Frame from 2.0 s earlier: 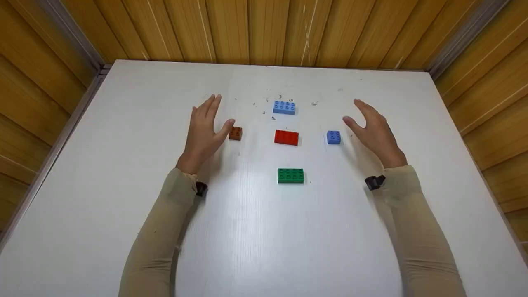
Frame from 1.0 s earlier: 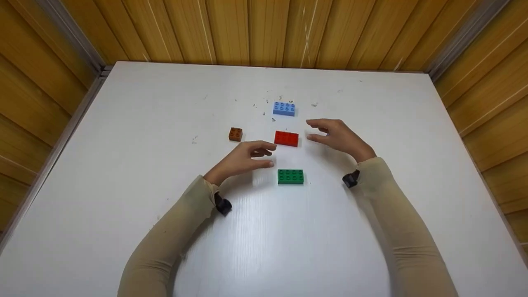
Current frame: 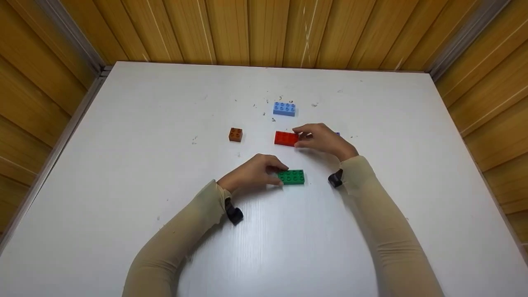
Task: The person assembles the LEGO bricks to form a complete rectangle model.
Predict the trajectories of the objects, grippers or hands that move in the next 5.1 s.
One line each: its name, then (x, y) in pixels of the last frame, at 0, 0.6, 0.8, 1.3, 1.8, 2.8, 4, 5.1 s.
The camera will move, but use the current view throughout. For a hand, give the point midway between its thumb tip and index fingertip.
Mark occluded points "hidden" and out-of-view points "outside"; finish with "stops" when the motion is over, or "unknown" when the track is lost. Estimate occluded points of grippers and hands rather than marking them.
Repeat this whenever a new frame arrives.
green 2x4 brick: (291, 177) (289, 176) (289, 177) (286, 175) (281, 173) (274, 167) (273, 162) (273, 162)
red 2x4 brick: (286, 139) (287, 139) (288, 141) (291, 145) (295, 149) (299, 154) (299, 160) (298, 161)
left hand: (290, 180) (289, 180) (288, 179) (285, 177) (280, 175) (273, 170) (272, 164) (272, 164)
right hand: (298, 141) (297, 143) (298, 145) (301, 150) (305, 153) (309, 158) (310, 164) (308, 166)

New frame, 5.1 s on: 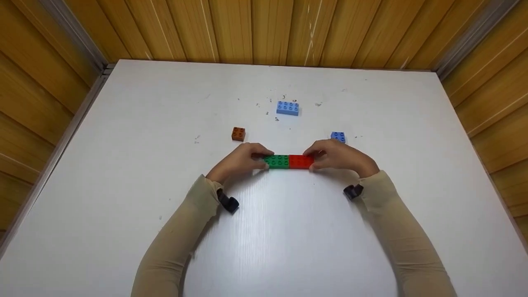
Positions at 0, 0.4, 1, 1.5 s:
right hand: (312, 166) (309, 165) (309, 141) (305, 123)

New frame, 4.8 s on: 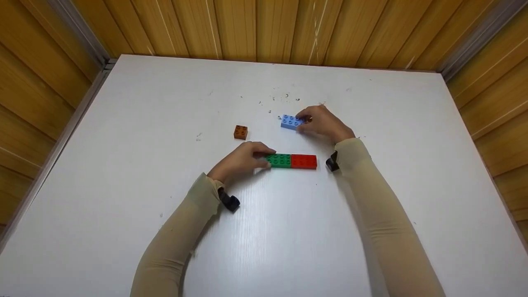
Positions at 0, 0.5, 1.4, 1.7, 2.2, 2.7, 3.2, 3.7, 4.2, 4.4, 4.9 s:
light blue 2x4 brick: (292, 123) (293, 127) (295, 136) (296, 139) (295, 144) (294, 149) (293, 153) stops
right hand: (301, 127) (301, 131) (305, 140) (305, 144) (304, 148) (304, 153) (303, 156) (303, 159) stops

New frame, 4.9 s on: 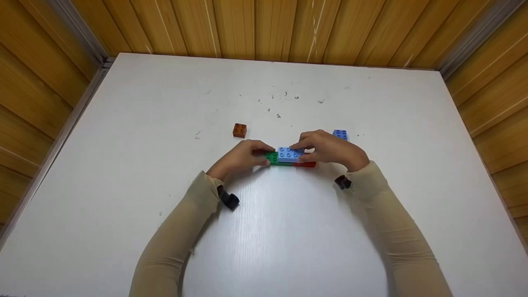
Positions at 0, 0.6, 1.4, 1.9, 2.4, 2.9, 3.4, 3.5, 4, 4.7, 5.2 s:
left hand: (276, 159) (276, 160) (275, 159) (276, 160) (276, 160) (276, 160) (276, 160) (276, 160) (274, 155) (257, 137) (248, 134)

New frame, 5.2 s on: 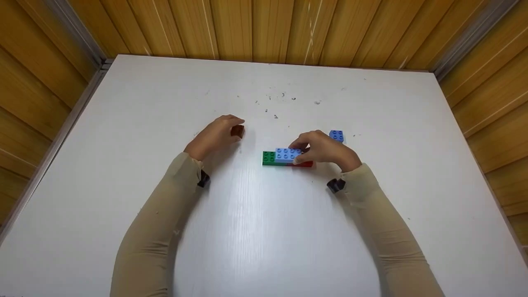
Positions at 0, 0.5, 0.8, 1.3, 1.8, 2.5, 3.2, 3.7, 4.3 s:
brown 2x2 brick: (238, 130) (238, 132) (238, 132) (238, 132) (240, 133) (245, 135) (254, 138) (259, 142) (265, 148)
left hand: (246, 134) (245, 142) (245, 143) (244, 143) (247, 143) (253, 143) (262, 146) (267, 150) (273, 156)

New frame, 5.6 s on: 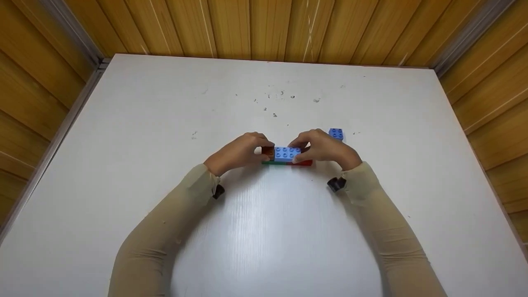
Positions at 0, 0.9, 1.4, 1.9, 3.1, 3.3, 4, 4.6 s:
right hand: (296, 158) (295, 158) (295, 159) (295, 158) (308, 145) (314, 141) (332, 137) (338, 136)

